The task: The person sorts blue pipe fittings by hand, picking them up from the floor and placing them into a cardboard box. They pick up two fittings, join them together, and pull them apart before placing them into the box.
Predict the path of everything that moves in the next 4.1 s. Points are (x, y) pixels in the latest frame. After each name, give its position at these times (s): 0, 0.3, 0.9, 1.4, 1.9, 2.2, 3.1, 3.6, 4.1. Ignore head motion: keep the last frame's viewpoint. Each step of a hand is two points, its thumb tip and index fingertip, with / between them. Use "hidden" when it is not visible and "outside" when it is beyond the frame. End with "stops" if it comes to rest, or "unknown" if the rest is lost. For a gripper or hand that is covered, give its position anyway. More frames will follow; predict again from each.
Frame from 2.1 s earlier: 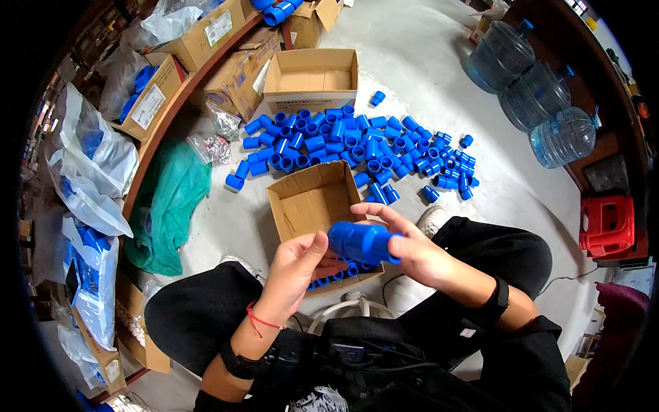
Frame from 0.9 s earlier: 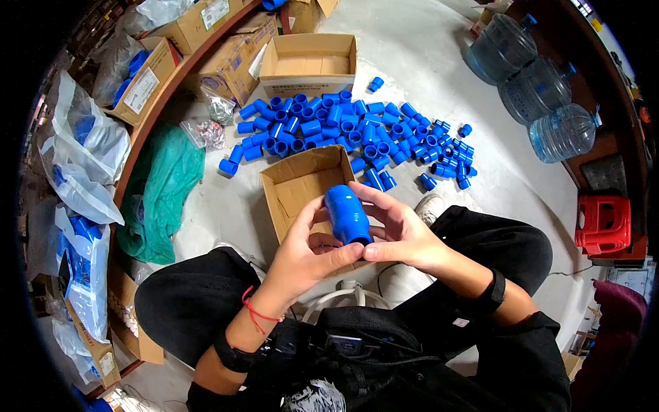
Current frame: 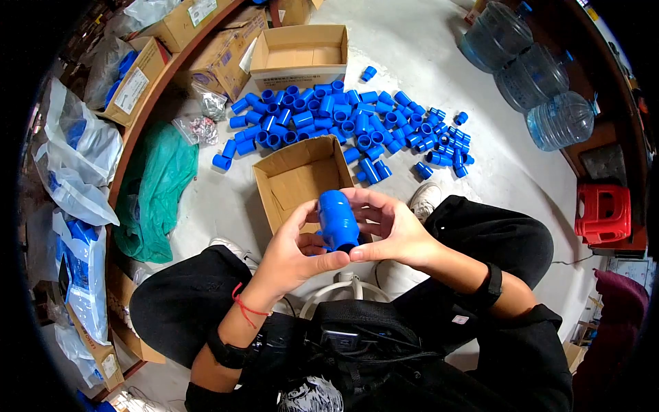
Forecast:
joined pair of blue pipe fittings: (338, 220) (338, 221) (340, 214) (346, 206) (353, 227) stops
blue reducer pipe fitting: (423, 170) (423, 170) (423, 170) (423, 170) (423, 170) (423, 170) (401, 179) (386, 184) (371, 200)
left hand: (350, 259)/(329, 203) (348, 259)/(330, 204) (346, 237)/(339, 203) (348, 209)/(349, 204) (354, 229)/(342, 219) (353, 228)/(341, 221) (345, 218)/(337, 209) (330, 210)/(326, 206) (323, 212)/(320, 209)
right hand: (353, 256)/(342, 196) (352, 256)/(343, 198) (349, 238)/(341, 199) (357, 198)/(351, 197) (392, 193)/(395, 195) (395, 191)/(397, 193) (414, 172)/(415, 168) (386, 192)/(390, 179) (381, 204)/(374, 189)

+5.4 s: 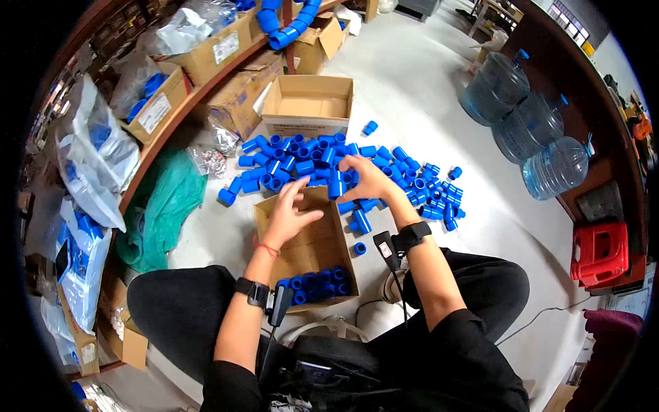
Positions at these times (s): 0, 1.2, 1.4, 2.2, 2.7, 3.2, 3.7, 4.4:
blue reducer pipe fitting: (359, 248) (362, 248) (363, 241) (366, 204) (368, 167) (338, 143) (339, 170) (323, 198)
blue reducer pipe fitting: (337, 185) (183, 283) (167, 272) (203, 294) (220, 204) (244, 182) (242, 170) (247, 178)
left hand: (322, 215)/(308, 181) (155, 323)/(184, 214) (156, 319)/(151, 218) (193, 335)/(186, 245) (209, 257)/(203, 170) (204, 192)/(247, 175) (205, 168)/(253, 163) (199, 172)/(263, 163)
right hand: (342, 200)/(343, 170) (365, 252)/(360, 237) (364, 251)/(355, 240) (356, 251)/(356, 244) (361, 172)/(360, 163) (362, 126)/(334, 137) (371, 153)/(321, 155) (363, 180)/(299, 174)

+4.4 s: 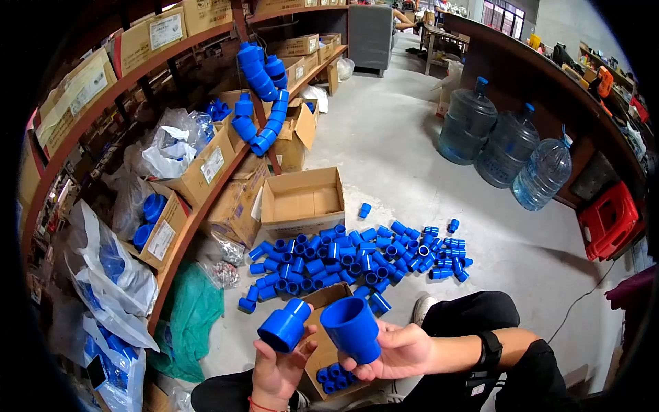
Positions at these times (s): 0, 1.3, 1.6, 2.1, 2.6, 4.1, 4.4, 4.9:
blue reducer pipe fitting: (352, 330) (330, 320) (330, 325) (330, 330) (332, 332) (348, 351) (346, 353) (330, 349)
blue reducer pipe fitting: (284, 325) (296, 323) (295, 328) (293, 332) (297, 333) (340, 328) (336, 333) (322, 327)
left hand: (251, 340)/(293, 308) (281, 337)/(284, 308) (286, 341)/(289, 320) (278, 338)/(291, 323) (283, 335)/(292, 325) (357, 378)/(329, 319) (356, 375)/(327, 323) (334, 371)/(312, 316)
right hand: (385, 329)/(334, 329) (349, 324)/(345, 309) (351, 333)/(347, 313) (354, 344)/(350, 319) (355, 343)/(352, 320) (350, 375)/(335, 309) (349, 382)/(331, 315) (344, 373)/(332, 304)

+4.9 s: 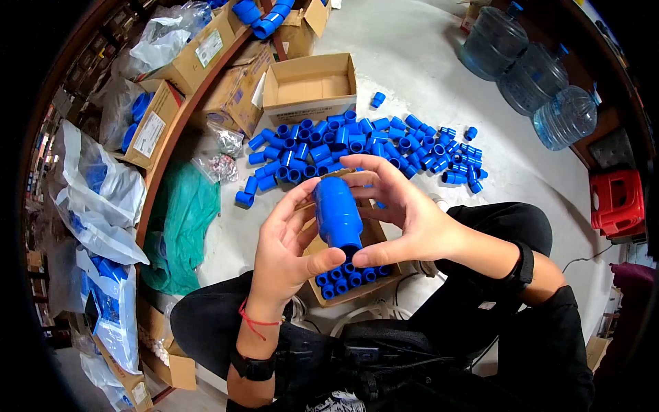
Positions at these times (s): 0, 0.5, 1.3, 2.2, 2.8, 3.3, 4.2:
blue reducer pipe fitting: (342, 227) (346, 227) (361, 191) (352, 192) (347, 199) (349, 205) (339, 231)
blue reducer pipe fitting: (333, 193) (333, 198) (326, 215) (327, 219) (323, 223) (322, 228) hidden
left hand: (348, 258)/(318, 182) (350, 260)/(319, 183) (308, 218)/(307, 202) (322, 226)/(313, 199) (337, 237)/(320, 203) (337, 242)/(319, 207) (332, 239)/(324, 212)
right hand: (360, 264)/(347, 161) (362, 253)/(346, 177) (390, 169)/(340, 186) (376, 174)/(338, 191) (370, 185)/(335, 200) (371, 193)/(337, 206) (352, 235)/(337, 205)

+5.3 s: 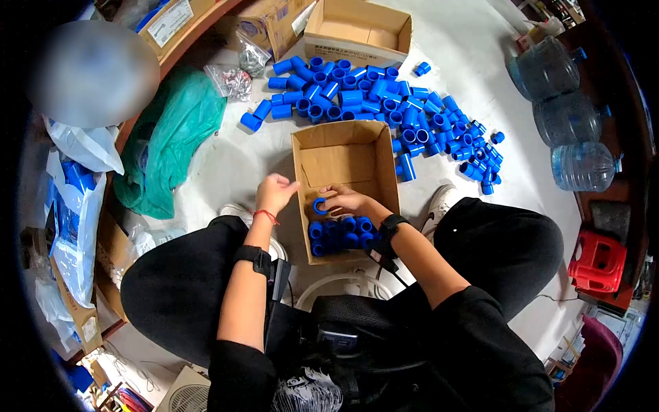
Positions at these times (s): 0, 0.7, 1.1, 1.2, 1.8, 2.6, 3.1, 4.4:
blue reducer pipe fitting: hidden hidden hidden hidden hidden (424, 120) (425, 115) (391, 118)
blue reducer pipe fitting: hidden hidden hidden hidden hidden (430, 138) (428, 135) (394, 140)
left hand: (296, 186)/(286, 184) (301, 194)/(295, 197) (301, 193)/(295, 199) (301, 193)/(294, 200) (298, 194)/(293, 199) (299, 194)/(296, 196) (299, 195)/(297, 197) (404, 122)/(387, 99)
right hand: (321, 208)/(320, 193) (315, 221)/(309, 201) (316, 196)/(321, 191) (332, 171)/(333, 175) (420, 173)/(425, 169) (432, 141)/(428, 143) (432, 142)/(431, 144) (406, 141)/(405, 149)

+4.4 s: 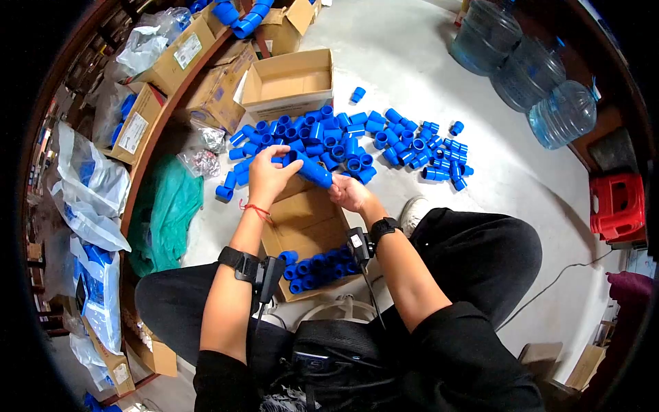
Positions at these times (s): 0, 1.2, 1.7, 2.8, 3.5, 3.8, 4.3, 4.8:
blue reducer pipe fitting: (298, 163) (345, 171) (295, 109) (214, 205) (226, 207) (240, 205) (217, 211) (207, 218)
blue reducer pipe fitting: (320, 177) (375, 187) (312, 125) (241, 198) (255, 181) (260, 185) (237, 190) (238, 200)
left hand: (301, 164)/(287, 148) (345, 168)/(341, 156) (269, 132)/(262, 110) (188, 214)/(195, 214) (195, 212)/(200, 215) (208, 205)/(216, 208) (199, 230)/(200, 201) (190, 237)/(191, 213)
right hand: (332, 174)/(333, 181) (379, 195)/(379, 198) (322, 127)/(323, 131) (255, 225)/(254, 214) (268, 192)/(267, 166) (270, 190)/(271, 165) (257, 214)/(250, 186) (252, 229)/(251, 167)

